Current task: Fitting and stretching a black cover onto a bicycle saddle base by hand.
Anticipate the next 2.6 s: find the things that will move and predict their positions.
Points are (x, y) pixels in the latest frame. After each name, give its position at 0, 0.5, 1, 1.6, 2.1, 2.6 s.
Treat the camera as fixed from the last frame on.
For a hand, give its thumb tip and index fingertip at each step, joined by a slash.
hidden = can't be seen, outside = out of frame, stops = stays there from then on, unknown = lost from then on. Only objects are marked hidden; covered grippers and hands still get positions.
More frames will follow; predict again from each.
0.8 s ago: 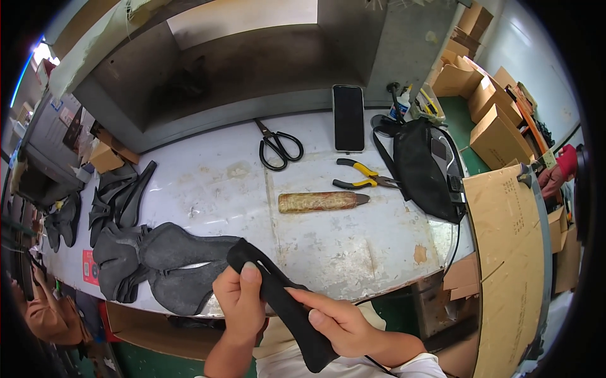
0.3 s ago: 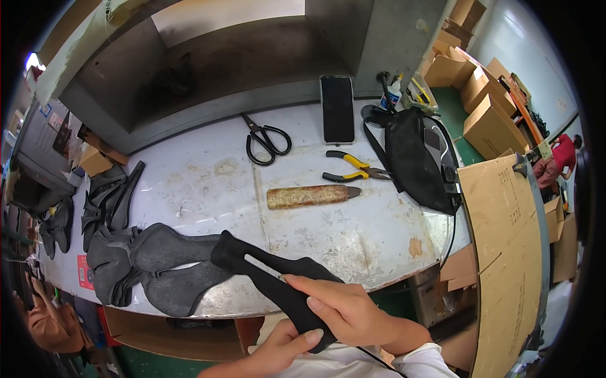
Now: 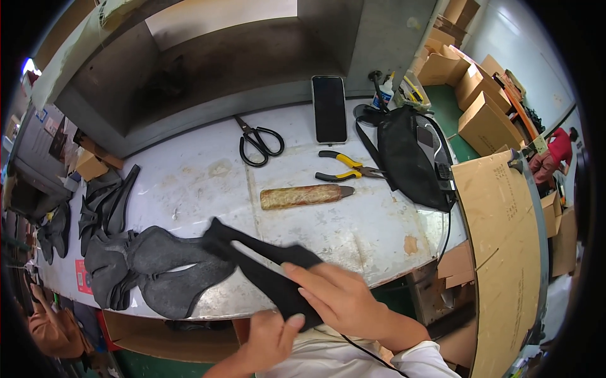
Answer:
black saddle cover piece: (270, 274) (253, 295) (250, 333) (263, 333) (263, 325) (272, 312)
left hand: (295, 316)/(298, 321) (287, 313)/(277, 288) (285, 341)/(279, 317) (283, 325)/(289, 309) (274, 305)/(289, 305) (272, 292)/(293, 294)
right hand: (308, 291)/(295, 263) (306, 302)/(313, 265) (299, 315)/(311, 318) (308, 296)/(311, 305) (308, 301)/(313, 316) (314, 290)/(308, 308)

